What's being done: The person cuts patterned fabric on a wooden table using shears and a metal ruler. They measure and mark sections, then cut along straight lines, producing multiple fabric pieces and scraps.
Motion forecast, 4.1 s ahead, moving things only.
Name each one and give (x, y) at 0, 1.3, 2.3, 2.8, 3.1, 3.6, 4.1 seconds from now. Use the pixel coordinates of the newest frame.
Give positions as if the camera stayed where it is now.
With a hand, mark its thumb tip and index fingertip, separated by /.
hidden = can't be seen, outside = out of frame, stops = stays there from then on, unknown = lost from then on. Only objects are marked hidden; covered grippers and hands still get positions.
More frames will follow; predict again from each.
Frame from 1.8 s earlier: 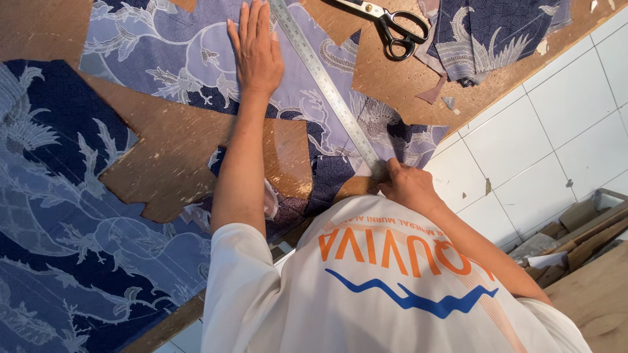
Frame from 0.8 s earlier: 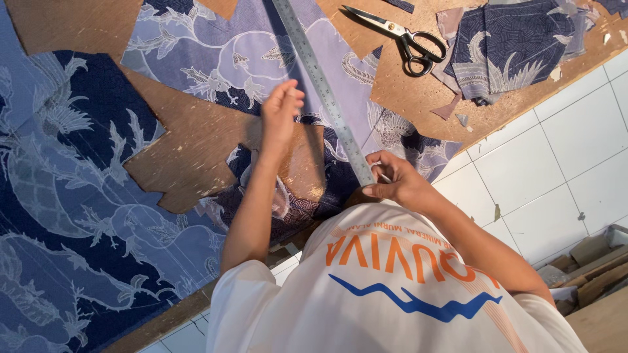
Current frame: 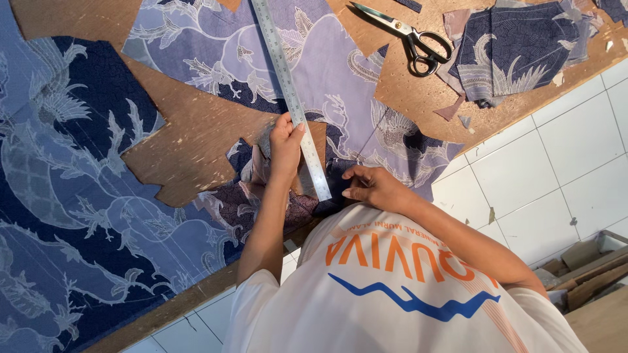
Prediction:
long metal ruler: (289, 93) (325, 62) (324, 54) (322, 51) (326, 56) (331, 78) (332, 84)
left hand: (303, 125)/(301, 112) (325, 101)/(323, 89) (330, 89)/(318, 63) (295, 12)/outside (296, 5)/outside (309, 33)/(302, 3) (327, 73)/(311, 29)
right hand: (345, 195)/(344, 182) (352, 158)/(361, 130) (353, 142)/(362, 110) (362, 152)/(369, 119) (364, 155)/(371, 122) (369, 148)/(382, 130) (381, 118)/(378, 103)

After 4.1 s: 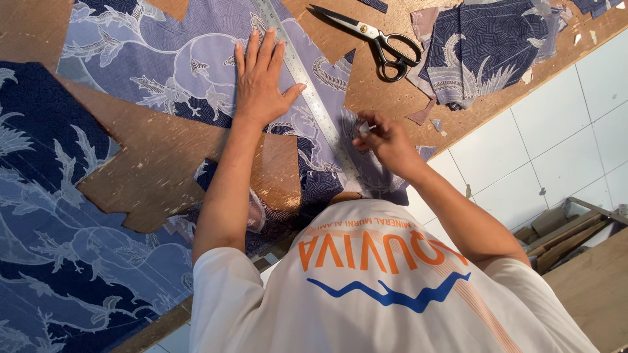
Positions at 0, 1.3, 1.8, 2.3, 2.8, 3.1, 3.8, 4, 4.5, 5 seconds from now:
long metal ruler: (308, 92) (304, 85) (309, 90) (309, 90) (309, 90) (309, 90) (317, 91) (321, 94) (332, 96) (332, 96)
small white tailor's chalk: (364, 128) (316, 84) (290, 32) (312, 75) (334, 117) (359, 113) (289, 59) (291, 63) (266, 10) (277, 28)
left hand: (302, 88)/(281, 42) (301, 88)/(280, 41) (302, 92)/(282, 47) (305, 92)/(284, 48) (304, 90)/(283, 45) (305, 90)/(285, 43) (311, 101)/(304, 87) (310, 103)/(306, 86) (307, 105)/(306, 98) (306, 99)/(302, 94)
right hand: (363, 133)/(359, 117) (320, 90)/(318, 83) (295, 38)/(295, 37) (279, 9)/(281, 7) (340, 129)/(341, 127) (364, 124)/(361, 114) (294, 63)/(293, 56) (297, 66)/(296, 61) (272, 13)/(270, 11) outside

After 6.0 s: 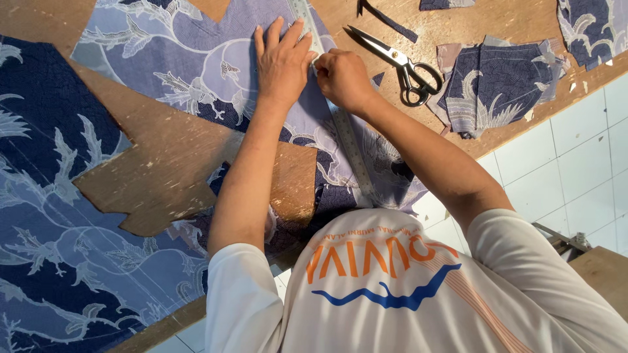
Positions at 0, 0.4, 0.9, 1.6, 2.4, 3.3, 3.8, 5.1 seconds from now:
long metal ruler: (332, 100) (332, 100) (332, 100) (332, 100) (332, 100) (332, 100) (332, 92) (265, 75)
small white tailor's chalk: (315, 60) hidden hidden (326, 90) hidden (386, 179) (402, 202) hidden
left hand: (314, 55)/(310, 37) (316, 56)/(309, 37) (318, 54)/(312, 33) (319, 63)/(308, 33) (319, 67)/(309, 31) (352, 176)/(348, 172) (367, 187)/(357, 169) (344, 196)/(335, 185)
right hand: (322, 74)/(320, 74) (357, 124)/(353, 122) (417, 117)/(411, 114) (330, 93)/(335, 95) (336, 110)/(338, 113) (388, 173)/(389, 171) (389, 190)/(393, 191) (402, 182)/(394, 173)

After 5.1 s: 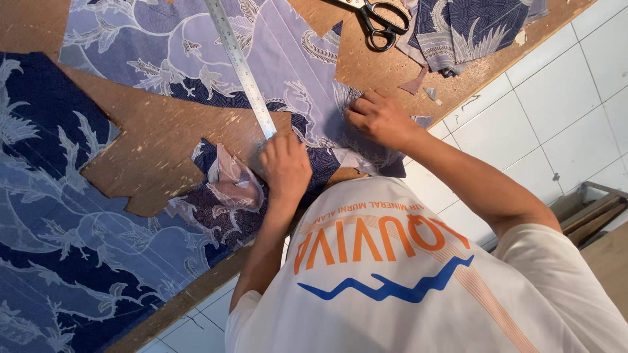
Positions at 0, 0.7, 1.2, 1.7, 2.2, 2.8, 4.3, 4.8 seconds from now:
long metal ruler: (234, 54) (253, 76) stops
black-handled tailor's shears: (363, 7) (363, 7) (363, 7) (349, 5) outside outside (410, 3) (401, 19)
small white tailor's chalk: hidden hidden (416, 69) (453, 34) stops
wide navy and lavender fabric offcut: (351, 143) (351, 143) (351, 143) (353, 129) (356, 126) (367, 119) (384, 127) (381, 126)
left hand: (304, 145)/(294, 135) (335, 149)/(335, 132) (348, 155)/(338, 153) (382, 147)/(362, 133) (394, 154)/(378, 151) (411, 141)/(402, 145) (444, 94)/(441, 93) (444, 94)/(440, 93)
right hand: (358, 122)/(347, 112) (373, 60)/(370, 53) (424, 69)/(424, 67) (378, 43)/(377, 29) (411, 2)/outside outside outside (464, 20)/(441, 11)

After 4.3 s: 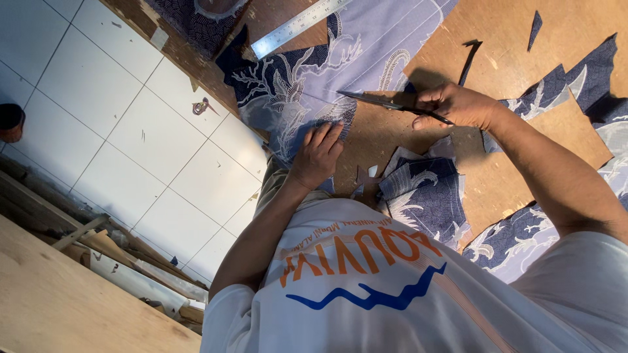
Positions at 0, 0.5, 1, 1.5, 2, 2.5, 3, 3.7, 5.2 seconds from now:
black-handled tailor's shears: (397, 103) (384, 100) (376, 97) (391, 160) (386, 146) (386, 148) (388, 123) (397, 114) (413, 99)
wide navy and lavender fabric offcut: (289, 116) (289, 113) (286, 111) (291, 110) (321, 120) (328, 119) stops
left hand: (337, 147)/(337, 145) (337, 147)/(337, 144) (332, 142)/(333, 139) (274, 87)/(270, 78) (386, 106)/(397, 89) (393, 98)/(400, 91) (394, 97)/(407, 90) (397, 95)/(408, 88) (393, 102)/(410, 84)
right hand: (415, 129)/(422, 122) (399, 128)/(400, 114) (390, 125)/(401, 116) (396, 176)/(391, 184) (380, 159)/(370, 167) (374, 158)/(364, 164) (370, 131)/(365, 145) (382, 118)/(371, 130) (402, 107)/(386, 121)

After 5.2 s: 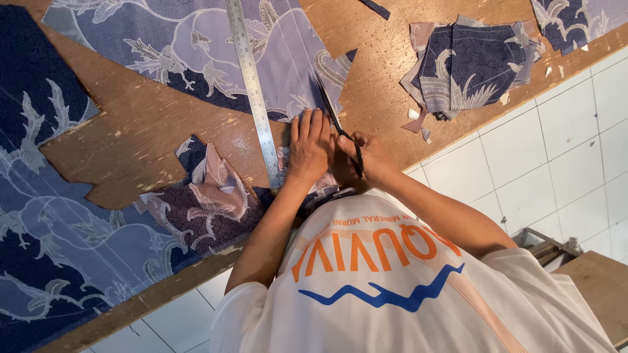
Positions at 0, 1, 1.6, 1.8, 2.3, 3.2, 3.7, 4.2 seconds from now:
black-handled tailor's shears: (339, 127) (325, 99) (320, 88) (320, 85) (317, 72) (308, 45) (303, 33) (299, 29)
right hand: (341, 138)/(346, 150) (326, 111)/(331, 125) (317, 96)/(324, 112) (318, 97)/(326, 111) (313, 81)/(324, 97) (301, 51)/(314, 71) (298, 40)/(311, 60) (296, 36)/(309, 57)

